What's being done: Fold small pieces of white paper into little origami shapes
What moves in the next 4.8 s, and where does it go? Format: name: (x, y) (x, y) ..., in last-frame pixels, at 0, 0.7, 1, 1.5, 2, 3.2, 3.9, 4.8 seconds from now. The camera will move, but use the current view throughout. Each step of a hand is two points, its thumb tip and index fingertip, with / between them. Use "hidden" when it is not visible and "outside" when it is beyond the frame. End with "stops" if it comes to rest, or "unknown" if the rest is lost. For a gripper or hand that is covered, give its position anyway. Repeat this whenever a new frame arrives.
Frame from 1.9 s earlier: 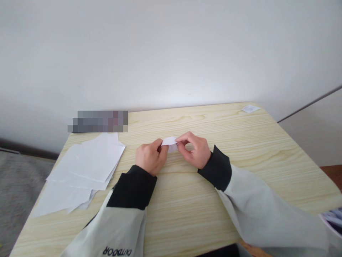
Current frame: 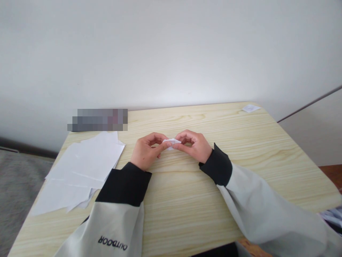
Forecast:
small white origami paper boat: (172, 143) (171, 143) (170, 144) (170, 144) (172, 143) (171, 146) (172, 151) (173, 151)
left hand: (174, 143)/(168, 141) (174, 148)/(172, 145) (173, 149)/(172, 146) (174, 150)/(173, 147) (175, 147)/(172, 149) (173, 144)/(171, 144) (173, 148)/(172, 146) (173, 149)/(170, 150)

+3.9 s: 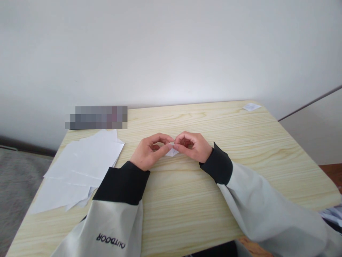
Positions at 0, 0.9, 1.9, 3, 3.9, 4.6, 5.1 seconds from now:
small white origami paper boat: (172, 150) (173, 149) (171, 136) (169, 140) (169, 139) (170, 141) (170, 142)
left hand: (173, 146)/(172, 144) (173, 147)/(170, 148) (163, 134)/(160, 133) (166, 145)/(165, 139) (166, 142)/(167, 141) (165, 143)/(167, 143) (168, 143)/(167, 143)
right hand: (173, 148)/(177, 148) (175, 147)/(176, 147) (181, 135)/(182, 134) (178, 141)/(175, 141) (173, 142)/(172, 140) (174, 142)/(173, 142) (174, 143)/(174, 142)

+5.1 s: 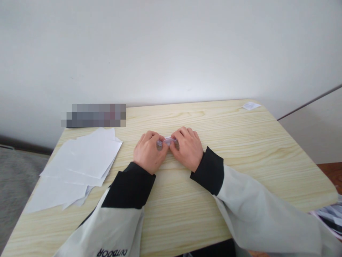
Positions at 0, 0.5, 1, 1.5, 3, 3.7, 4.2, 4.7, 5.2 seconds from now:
right hand: (171, 142)/(172, 141) (172, 141)/(172, 141) (172, 141)/(172, 143) (172, 140)/(172, 140) (179, 137)/(181, 136) (178, 143)/(182, 141) (177, 145)/(183, 142) (174, 145)/(178, 139) (175, 144)/(174, 143)

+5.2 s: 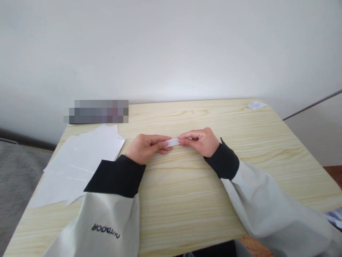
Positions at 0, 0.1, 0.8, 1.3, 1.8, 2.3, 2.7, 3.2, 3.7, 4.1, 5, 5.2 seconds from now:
left hand: (172, 144)/(172, 140) (171, 144)/(172, 141) (173, 149)/(169, 148) (174, 150)/(172, 152) (170, 147)/(169, 148) (168, 143)/(169, 142) (170, 143)/(170, 144) (171, 146)/(171, 144) (172, 146)/(173, 144) (169, 147)/(174, 142) (169, 143)/(171, 139) (171, 143)/(170, 139)
right hand: (179, 142)/(177, 141) (179, 143)/(176, 140) (179, 146)/(175, 143) (175, 149)/(176, 149) (179, 144)/(175, 143) (180, 143)/(180, 145) (181, 143)/(179, 145) (181, 145)/(178, 144) (180, 142)/(179, 144) (178, 141)/(179, 144) (179, 142)/(176, 141) (180, 140)/(177, 138)

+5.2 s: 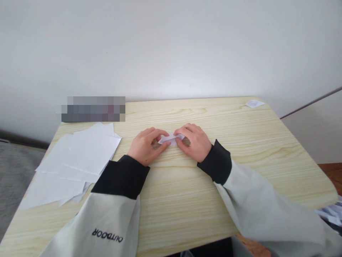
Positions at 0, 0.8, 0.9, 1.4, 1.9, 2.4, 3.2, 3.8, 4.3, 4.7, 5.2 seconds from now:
left hand: (169, 142)/(168, 137) (168, 143)/(168, 139) (168, 143)/(168, 138) (165, 142)/(163, 136) (162, 139)/(162, 139) (160, 137)/(163, 140) (166, 144)/(166, 135) (165, 143)/(166, 134) stops

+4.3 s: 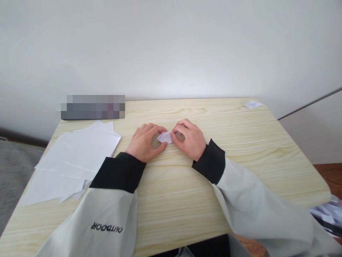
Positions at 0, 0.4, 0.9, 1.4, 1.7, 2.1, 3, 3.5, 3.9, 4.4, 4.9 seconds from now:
small white origami paper boat: (166, 138) (167, 137) (168, 135) (174, 137) (171, 138) (171, 138) (175, 132) (235, 120) (257, 114) (260, 113) (260, 113)
left hand: (164, 142)/(165, 134) (165, 141)/(166, 136) (163, 141)/(164, 135) (164, 140)/(164, 133) (164, 140)/(164, 137) (165, 141)/(167, 135) (163, 134)/(162, 134) (166, 136)/(167, 135) (168, 139)/(170, 132) (168, 139)/(170, 132) (125, 145)/(110, 134)
right hand: (172, 134)/(173, 135) (173, 134)/(173, 135) (174, 134)/(172, 131) (183, 145)/(182, 133) (183, 138)/(179, 137) (182, 138)/(179, 136) (186, 129)/(182, 129) (244, 120)/(242, 118) (268, 115)/(267, 113) (244, 123)/(249, 116) (174, 133)/(171, 127)

